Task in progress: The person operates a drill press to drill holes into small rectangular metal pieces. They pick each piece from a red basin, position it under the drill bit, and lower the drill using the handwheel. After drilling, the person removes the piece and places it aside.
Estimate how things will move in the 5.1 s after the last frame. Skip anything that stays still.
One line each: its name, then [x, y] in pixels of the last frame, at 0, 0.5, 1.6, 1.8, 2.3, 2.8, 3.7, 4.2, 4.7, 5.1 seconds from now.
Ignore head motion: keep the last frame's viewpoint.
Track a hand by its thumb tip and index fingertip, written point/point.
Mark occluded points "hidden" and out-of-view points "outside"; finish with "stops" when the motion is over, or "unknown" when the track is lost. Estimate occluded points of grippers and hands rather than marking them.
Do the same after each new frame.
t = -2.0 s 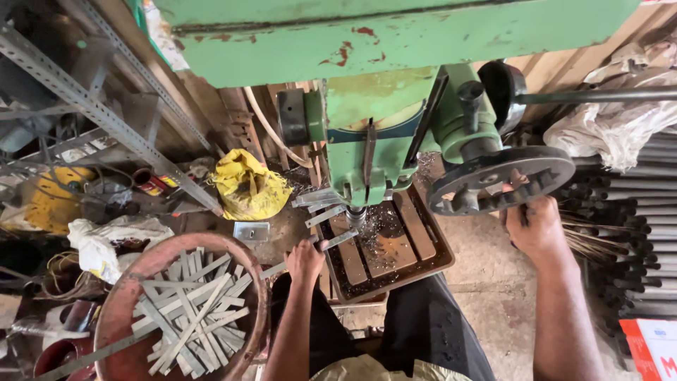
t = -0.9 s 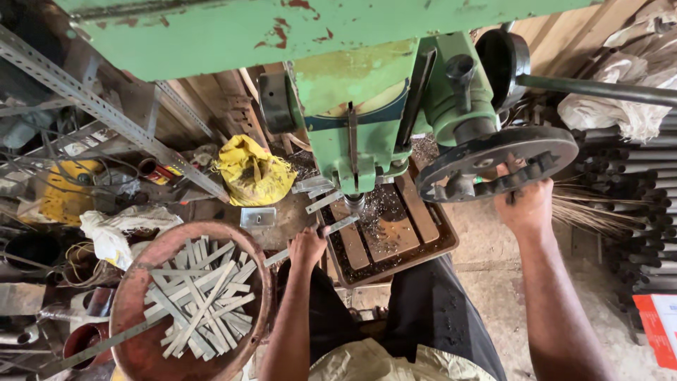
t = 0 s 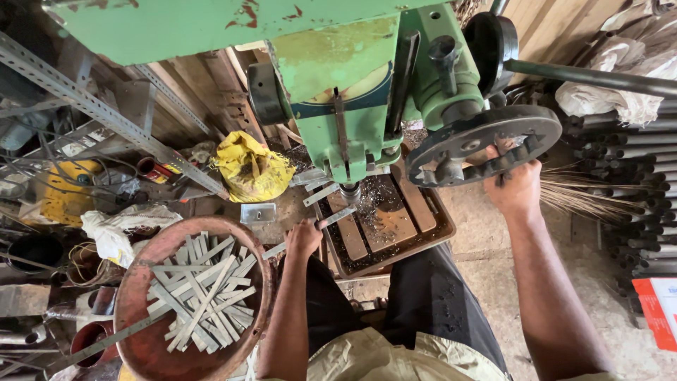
flat gray metal strip: [308, 232] [309, 233] [309, 233] [309, 234] [308, 233] [308, 230] [306, 228] [263, 217] [305, 217] [306, 216]
black drill press feed handle: [504, 62] [502, 64] [505, 68] [501, 66] [501, 66] [505, 64] [496, 49] stops
left hand: [318, 225]/[314, 228] [324, 221]/[314, 225] [320, 225]/[309, 229] [319, 224]/[310, 231] [322, 221]/[311, 231] [321, 220]/[309, 228] [317, 222]/[309, 228] [271, 221]/[250, 222] [308, 219]/[297, 215] [307, 222]/[295, 220]
right hand: [489, 150]/[494, 138] [488, 149]/[494, 133] [486, 152]/[487, 135] [484, 153]/[486, 136] [483, 152]/[488, 132] [483, 151]/[484, 133] [506, 160]/[499, 138] [511, 159]/[506, 145] [512, 158]/[510, 156] [510, 158]/[503, 120]

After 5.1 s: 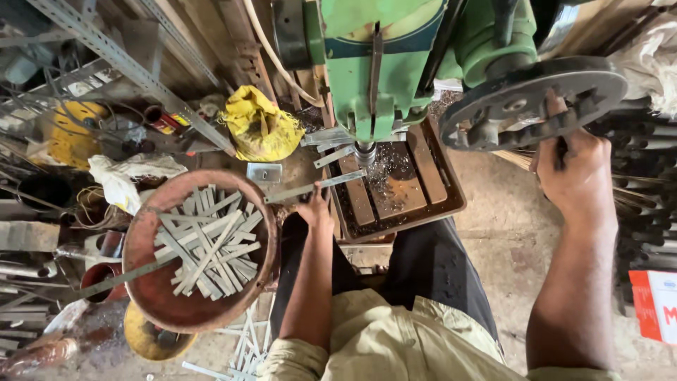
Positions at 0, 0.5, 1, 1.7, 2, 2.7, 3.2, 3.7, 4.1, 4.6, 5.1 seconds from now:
black drill press feed handle: [559, 11] [552, 17] [557, 23] [555, 29] [560, 26] [557, 29] [558, 31] [559, 33] [553, 22] [553, 34] [554, 29]
left hand: [315, 193]/[303, 189] [316, 196]/[300, 191] [318, 189]/[302, 188] [336, 188]/[319, 185] [337, 185]/[318, 190] [338, 187]/[318, 190] [336, 185]/[319, 194] [339, 183]/[318, 191] stops
right hand: [548, 137]/[547, 95] [541, 140]/[539, 102] [528, 132]/[527, 122] [523, 137]/[526, 129] [523, 135]/[526, 129] [519, 131]/[522, 124] [515, 130]/[518, 127] [517, 128]/[521, 120] [524, 131]/[531, 104] [515, 129]/[524, 106] [522, 130]/[529, 103]

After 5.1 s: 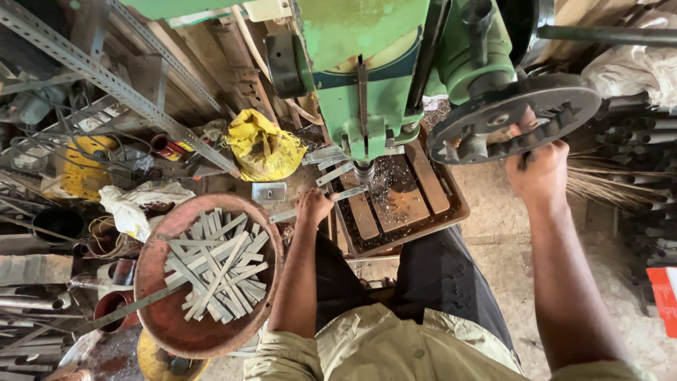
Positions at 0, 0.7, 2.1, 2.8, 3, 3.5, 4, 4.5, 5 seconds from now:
flat gray metal strip: [221, 276] [221, 276] [221, 276] [232, 232] [286, 221] [318, 209] stops
black drill press feed handle: [536, 32] [538, 40] hidden hidden [508, 12] [540, 25] [536, 22] stops
left hand: [338, 192]/[319, 198] [338, 193]/[321, 195] [191, 304]/[187, 296] [234, 243]/[229, 234] [283, 229]/[287, 218] [327, 204]/[326, 200] stops
right hand: [513, 130]/[518, 103] [508, 128]/[504, 115] [509, 132]/[505, 127] [514, 135]/[509, 115] [523, 134]/[518, 107] [540, 141]/[534, 110] [530, 141]/[530, 113] [521, 136]/[520, 122] [514, 132]/[512, 136]

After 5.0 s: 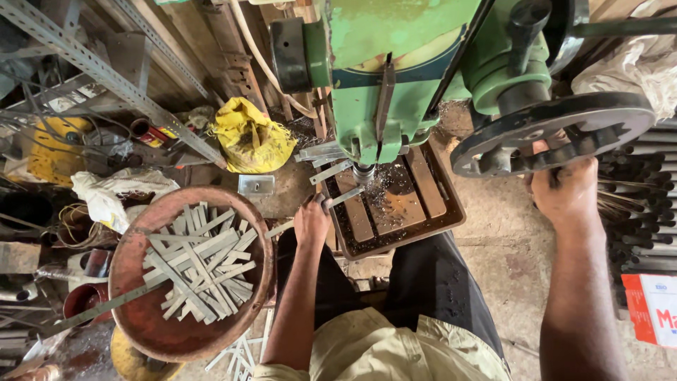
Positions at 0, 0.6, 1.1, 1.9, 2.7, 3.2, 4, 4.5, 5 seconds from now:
black drill press feed handle: [568, 31] [572, 32] [571, 25] [573, 35] [571, 42] [565, 40] [561, 48] [562, 50] [552, 42]
right hand: [535, 145]/[532, 149] [538, 152]/[533, 151] [544, 150]/[540, 157] [534, 146]/[536, 150] [528, 145]/[527, 144] [524, 139]/[525, 140] [524, 143]/[529, 129] [523, 142]/[527, 128] [527, 148]/[536, 121]

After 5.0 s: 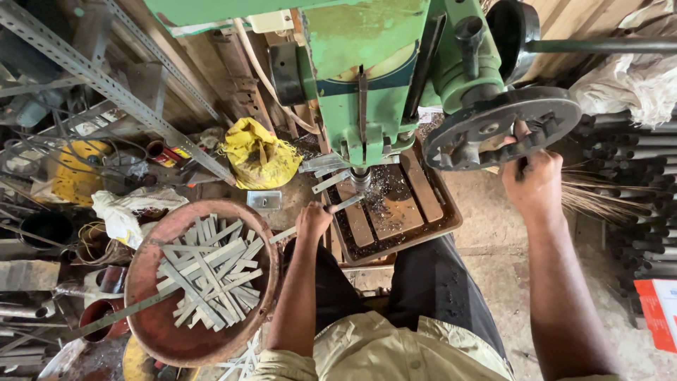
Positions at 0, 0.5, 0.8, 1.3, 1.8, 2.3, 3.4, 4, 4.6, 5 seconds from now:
flat gray metal strip: [316, 218] [317, 215] [316, 215] [315, 212] [315, 213] [301, 221] [313, 206] stops
left hand: [336, 203]/[321, 212] [335, 204]/[321, 209] [335, 202]/[320, 208] [332, 201]/[318, 211] [328, 204]/[321, 211] [308, 221]/[310, 203] [314, 207]/[292, 204] [315, 206]/[297, 203] [316, 205]/[294, 203] [316, 201]/[307, 202]
right hand: [509, 142]/[515, 118] [503, 135]/[510, 116] [500, 132]/[507, 113] [499, 132]/[501, 122] [530, 150]/[528, 137] [539, 141]/[537, 155] [534, 140]/[534, 137] [516, 142]/[515, 125] [509, 139]/[509, 147] [509, 138]/[510, 139]

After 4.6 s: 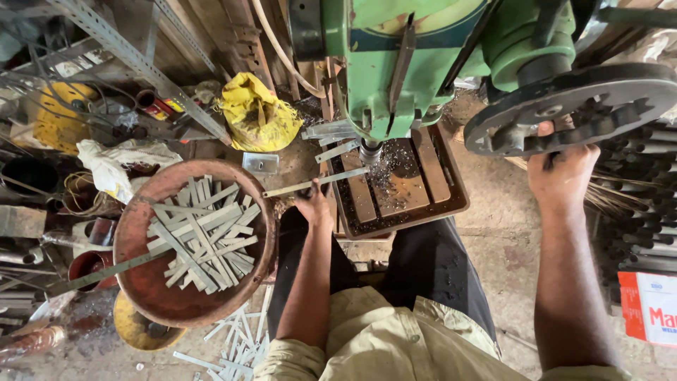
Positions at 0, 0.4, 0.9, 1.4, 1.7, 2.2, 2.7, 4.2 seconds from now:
left hand: [317, 182]/[294, 179] [318, 179]/[308, 179] [338, 180]/[319, 184] [338, 178]/[322, 184] [339, 178]/[323, 183] [339, 180]/[318, 182] [337, 180]/[319, 190] [339, 178]/[318, 179]
right hand: [544, 127]/[541, 136] [543, 126]/[543, 127] [543, 125]/[543, 127] [545, 126]/[541, 122] [540, 124]/[541, 123] [539, 123]/[542, 122] [540, 118]/[541, 118] [548, 136]/[548, 110]

